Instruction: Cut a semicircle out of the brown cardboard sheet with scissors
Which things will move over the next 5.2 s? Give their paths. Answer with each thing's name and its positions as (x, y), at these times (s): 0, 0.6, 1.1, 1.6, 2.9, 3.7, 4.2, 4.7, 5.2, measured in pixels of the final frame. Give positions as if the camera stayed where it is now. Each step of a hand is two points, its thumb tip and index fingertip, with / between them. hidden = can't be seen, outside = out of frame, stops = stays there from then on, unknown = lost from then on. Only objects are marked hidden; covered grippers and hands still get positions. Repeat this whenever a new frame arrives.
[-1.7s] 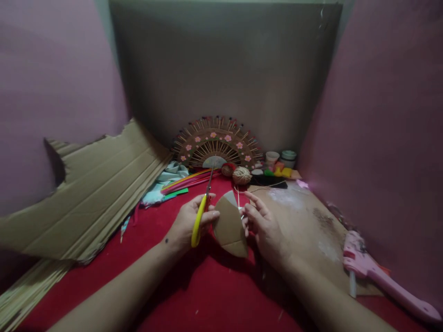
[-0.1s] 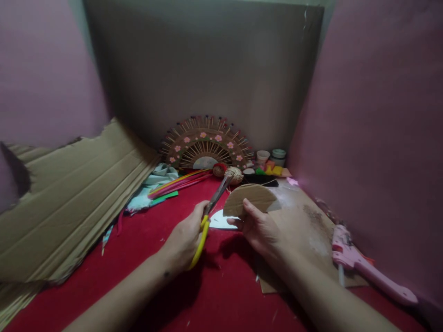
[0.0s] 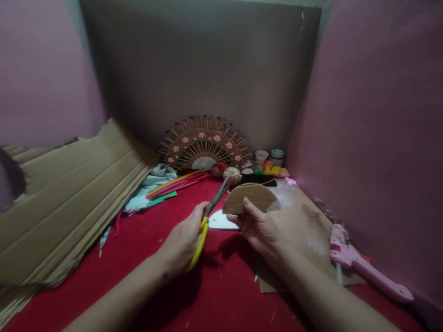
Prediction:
left hand: (207, 224)/(210, 209) (210, 229)/(214, 218) (211, 228)/(213, 219) (205, 229)/(207, 225) (205, 227)/(207, 217) (205, 232)/(208, 226) (205, 234)/(206, 231) (206, 229)/(210, 216) (208, 231)/(214, 222)

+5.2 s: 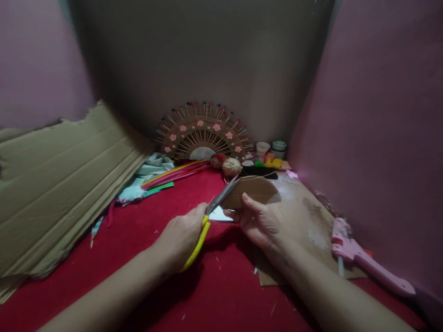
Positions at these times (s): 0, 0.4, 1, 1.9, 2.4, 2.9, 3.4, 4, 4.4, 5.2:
scissors with yellow and red handles: (207, 214) (207, 213) (197, 202) (190, 199) (189, 198) (191, 201) (194, 205) (196, 204) (201, 204) (207, 210)
brown cardboard semicircle: (249, 193) (249, 193) (247, 193) (227, 217) (226, 220) (223, 231) (226, 236) (230, 235) (232, 233) (232, 239)
left hand: (206, 223)/(212, 213) (204, 224)/(208, 217) (203, 212)/(202, 204) (214, 214)/(206, 195) (213, 214)/(206, 195) (212, 217)/(208, 196) (218, 226)/(212, 202) (218, 219)/(212, 203) (221, 225)/(217, 203) (222, 234)/(223, 212)
right hand: (242, 194)/(245, 192) (242, 194)/(245, 194) (240, 196)/(242, 193) (219, 230)/(214, 221) (219, 233)/(210, 217) (218, 236)/(209, 225) (226, 220)/(221, 217) (227, 220)/(220, 211) (227, 216)/(219, 209) (240, 197)/(225, 205)

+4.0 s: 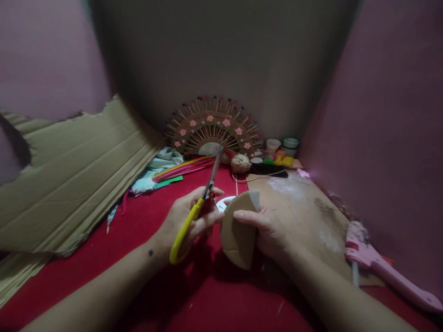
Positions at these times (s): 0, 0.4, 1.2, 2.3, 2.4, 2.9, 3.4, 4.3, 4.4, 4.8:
scissors with yellow and red handles: (205, 197) (210, 198) (215, 204) (211, 199) (211, 199) (205, 196) (209, 197) (209, 199) (210, 199) (215, 203)
brown cardboard semicircle: (239, 230) (240, 229) (241, 234) (239, 228) (240, 228) (238, 224) (240, 216) (239, 218) (240, 220) (242, 222)
left hand: (227, 213)/(221, 197) (229, 219)/(225, 198) (231, 229)/(231, 207) (227, 220)/(225, 198) (227, 219)/(224, 197) (227, 216)/(222, 194) (227, 211)/(222, 196) (228, 214)/(224, 198) (229, 215)/(225, 199) (232, 223)/(230, 204)
right hand: (236, 214)/(229, 205) (236, 211)/(228, 204) (249, 193)/(234, 200) (268, 182)/(235, 195) (266, 183)/(235, 195) (257, 192)/(232, 190) (249, 197)/(238, 194) (250, 196)/(239, 195) (249, 194)/(241, 195) (250, 191)/(239, 195)

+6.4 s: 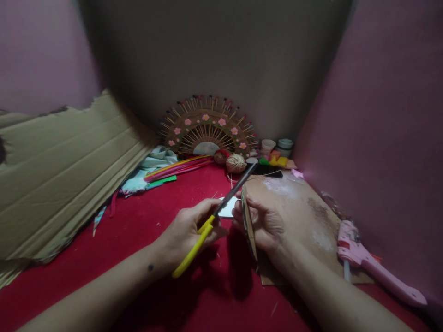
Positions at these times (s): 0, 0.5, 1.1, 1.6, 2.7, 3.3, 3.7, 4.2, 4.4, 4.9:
scissors with yellow and red handles: (215, 214) (219, 225) (217, 220) (210, 207) (214, 212) (191, 186) (178, 196) (171, 194) stops
brown cardboard semicircle: (248, 227) (255, 226) (253, 221) (254, 222) (243, 242) (217, 217) (222, 218) (222, 216) (221, 216) (214, 227)
left hand: (228, 230)/(228, 212) (211, 232)/(225, 216) (212, 227)/(222, 210) (212, 217)/(216, 205) (228, 228)/(225, 198) (210, 200)/(206, 185) (183, 199)/(178, 192) (214, 202)/(209, 211) (213, 199)/(207, 211) (213, 216)/(208, 222)
right hand: (244, 200)/(243, 199) (243, 196)/(246, 195) (243, 198)/(239, 195) (245, 202)/(242, 203) (218, 230)/(215, 234) (223, 228)/(215, 207) (225, 214)/(221, 200) (225, 211)/(219, 200) (231, 201)/(223, 198) (231, 225)/(213, 217)

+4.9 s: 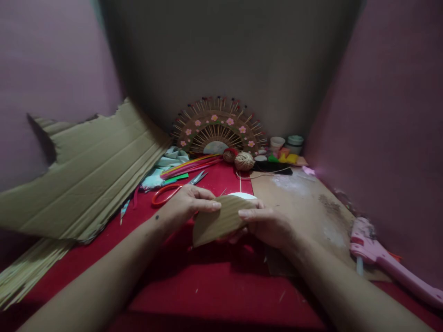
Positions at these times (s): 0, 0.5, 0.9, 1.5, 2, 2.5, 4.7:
brown cardboard semicircle: (223, 218) (219, 217) (226, 214) (231, 222) (228, 209) (227, 208) (276, 172)
left hand: (222, 208)/(217, 214) (222, 199)/(219, 209) (223, 202)/(222, 207) (227, 212)/(222, 216) (222, 198)/(225, 201) (218, 188)/(216, 207) unknown
right hand: (239, 215)/(222, 208) (229, 212)/(219, 218) (231, 204)/(220, 203) (232, 204)/(224, 214) (230, 210)/(220, 199) (232, 209)/(224, 199) (267, 172)/(271, 162)

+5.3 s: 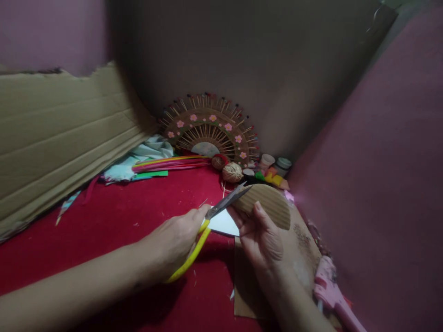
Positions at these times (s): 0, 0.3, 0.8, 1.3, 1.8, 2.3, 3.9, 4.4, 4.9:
scissors with yellow and red handles: (208, 218) (207, 217) (206, 219) (205, 218) (204, 218) (205, 217) (166, 189) stops
brown cardboard semicircle: (262, 205) (262, 206) (260, 206) (256, 205) (254, 206) (253, 206) (207, 230) (195, 237) (261, 196)
left hand: (204, 229)/(215, 207) (205, 229)/(214, 211) (202, 237)/(211, 219) unknown
right hand: (255, 200)/(256, 191) (255, 201)/(255, 192) (253, 202)/(255, 193) (251, 206)/(257, 193) (248, 209)/(251, 195) (247, 208)/(253, 191) (221, 222)/(211, 214) (213, 234)/(205, 227) (257, 211)/(260, 206)

